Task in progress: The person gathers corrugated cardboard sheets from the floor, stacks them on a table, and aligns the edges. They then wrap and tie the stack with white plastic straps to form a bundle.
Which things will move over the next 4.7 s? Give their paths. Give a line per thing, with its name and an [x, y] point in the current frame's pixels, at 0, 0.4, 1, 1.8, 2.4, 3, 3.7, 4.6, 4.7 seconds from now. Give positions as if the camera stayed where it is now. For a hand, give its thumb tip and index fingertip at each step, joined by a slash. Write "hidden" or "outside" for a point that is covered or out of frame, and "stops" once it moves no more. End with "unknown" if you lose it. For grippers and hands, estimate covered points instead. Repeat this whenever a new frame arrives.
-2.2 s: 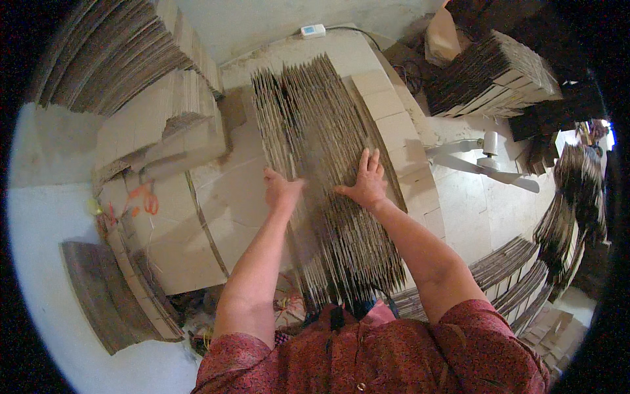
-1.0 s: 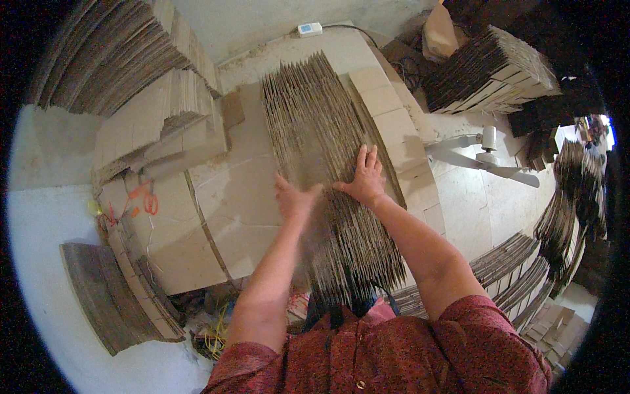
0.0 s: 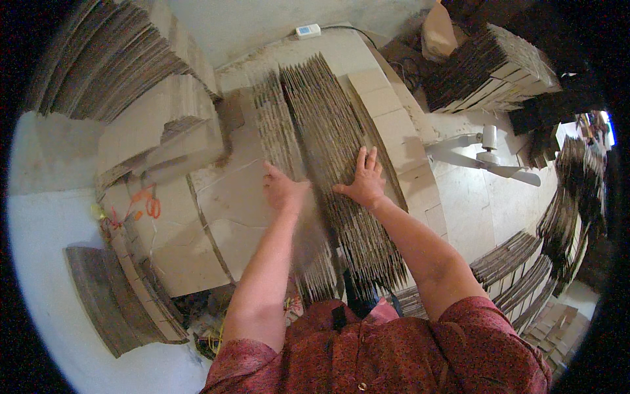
stack of corrugated cardboard sheets: [325, 172] [328, 172] [324, 174] [322, 179] [347, 192] [359, 188] [301, 187] [317, 170] [314, 174]
left hand: [304, 181]/[263, 164] [324, 173]/[274, 161] [309, 179]/[263, 164] [317, 183]/[275, 168] [311, 181]/[292, 170] [336, 180]/[308, 164] [271, 200]/[252, 197] [295, 189]/[279, 185] [292, 190]/[277, 184]
right hand: [340, 190]/[368, 148] [339, 190]/[368, 148] [338, 189]/[368, 148] [333, 187]/[363, 147] [364, 173]/[370, 167] [383, 165]/[382, 165] [323, 185]/[335, 168] [340, 173]/[349, 166] [336, 176]/[348, 171]

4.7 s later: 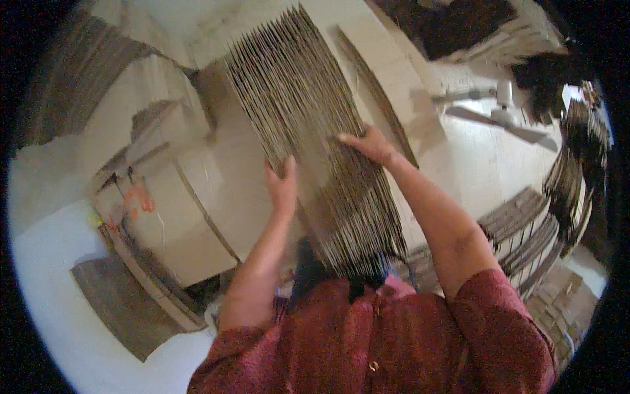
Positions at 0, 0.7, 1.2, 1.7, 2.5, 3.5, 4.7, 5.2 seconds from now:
stack of corrugated cardboard sheets: [313, 138] [307, 154] [304, 141] [308, 129] [315, 129] [291, 132] [274, 139] [274, 139]
white plastic strap: [220, 157] [220, 157] [220, 157] [369, 78] [347, 101] [284, 102] [251, 152] [274, 144]
left hand: [290, 159]/[272, 154] [301, 167]/[281, 138] [349, 125]/[352, 112] [346, 124]/[345, 117] [340, 123]/[340, 118] [348, 134]/[352, 118] [245, 155]/[236, 147] [248, 174]/[245, 172]
right hand: [339, 138]/[351, 130] [330, 147]/[341, 138] [328, 150]/[344, 137] [350, 95]/[355, 98] [338, 102]/[334, 101] [317, 120]/[314, 117] [260, 169]/[251, 165] [267, 169]/[257, 167]

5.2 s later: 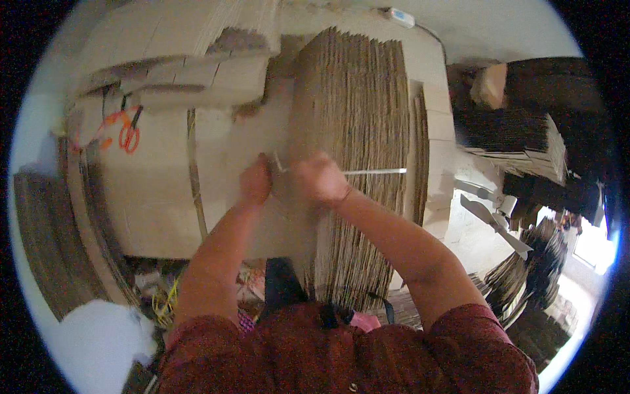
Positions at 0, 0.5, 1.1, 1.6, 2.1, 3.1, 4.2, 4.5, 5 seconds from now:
white plastic strap: [359, 171] [360, 169] [354, 169] [359, 170] [355, 169] [367, 168] [362, 167] [354, 167] [375, 169]
left hand: [265, 168]/[262, 165] [302, 175]/[298, 177] [282, 177]/[286, 181] [186, 112]/[211, 106] [286, 166]/[291, 162] [287, 141]/[290, 150] [284, 137]/[290, 140] [280, 137]/[289, 138] [323, 155]/[316, 157]
right hand: [305, 180]/[298, 173] [302, 169]/[296, 160] [297, 170]/[292, 162] [296, 173]/[295, 172] [298, 169]/[293, 168] [329, 143]/[327, 161] [345, 178]/[345, 190] [357, 172]/[357, 189] [321, 124]/[320, 130]

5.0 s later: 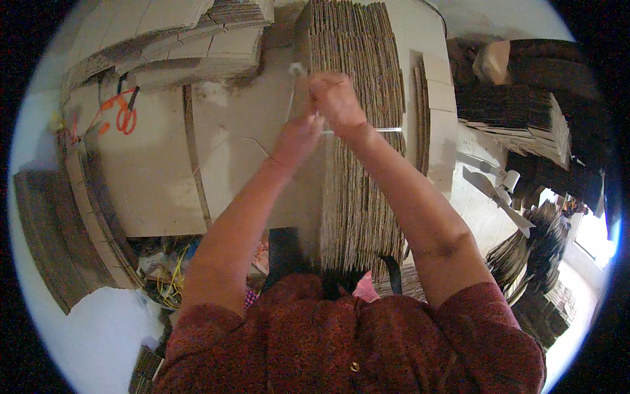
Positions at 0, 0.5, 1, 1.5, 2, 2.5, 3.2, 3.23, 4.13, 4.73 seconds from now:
stack of corrugated cardboard sheets: [356, 128] [356, 128] [356, 128] [356, 128] [356, 128] [356, 128] [356, 128] [356, 128] [387, 187] [378, 177]
white plastic strap: [369, 130] [358, 129] [358, 130] [361, 130] [360, 130] [357, 129] [338, 128] [337, 128] [337, 135] [337, 135]
left hand: [316, 120]/[309, 123] [286, 118]/[287, 135] [274, 107]/[281, 119] [299, 129]/[297, 124] [306, 136]/[308, 130] [303, 130]/[305, 131] [240, 119]/[244, 114] [220, 121]/[225, 115] [372, 225]/[369, 219] [364, 231]/[363, 227]
right hand: [310, 86]/[310, 92] [307, 132]/[305, 129] [309, 137]/[304, 132] [309, 133]/[307, 126] [314, 137]/[316, 127] [312, 140]/[313, 136] [369, 154]/[373, 151] [389, 161]/[393, 158] [353, 240]/[350, 236] [362, 156]/[359, 147]

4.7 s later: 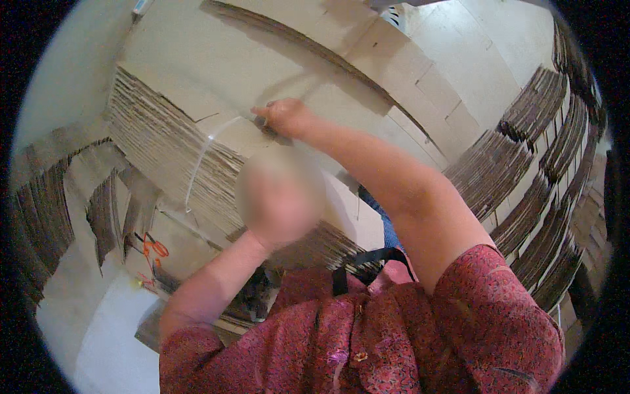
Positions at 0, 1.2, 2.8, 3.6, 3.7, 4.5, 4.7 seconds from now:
stack of corrugated cardboard sheets: [231, 177] [247, 178] [233, 177] [237, 183] stops
white plastic strap: hidden hidden hidden [262, 210] [259, 210] [271, 195] [276, 189]
left hand: [314, 208]/[308, 205] [329, 190]/[316, 192] [323, 179]/[315, 150] [261, 243]/[248, 239] [263, 238]/[252, 234] [254, 221]/[248, 215] [261, 219]/[258, 212]
right hand: [274, 123]/[266, 118] [311, 63]/[312, 65] [282, 130]/[285, 130] [253, 236]/[252, 236] [254, 238]/[252, 238] [247, 235]/[240, 240] [247, 237]/[242, 241]

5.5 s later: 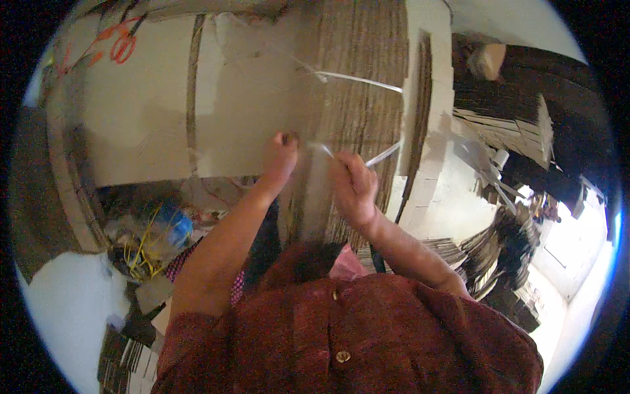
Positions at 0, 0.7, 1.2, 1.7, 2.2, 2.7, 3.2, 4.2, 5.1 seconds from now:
white plastic strap: [379, 158] [381, 172] [396, 189] [351, 150] [352, 148] [353, 147] [350, 150] [353, 149] [366, 149]
left hand: [293, 142]/[290, 141] [290, 129]/[287, 139] [291, 130]/[287, 139] [284, 146]/[289, 147] [278, 163]/[280, 167] [255, 195]/[256, 198] [282, 141]/[286, 147] [282, 149]/[285, 144] [284, 125]/[285, 128]
right hand: [335, 164]/[335, 160] [345, 194]/[343, 192] [403, 207]/[399, 207] [287, 147]/[282, 141] [293, 149]/[288, 140] [298, 146]/[290, 139] [295, 151]/[288, 146] [292, 149]/[288, 147] [320, 127]/[316, 142]

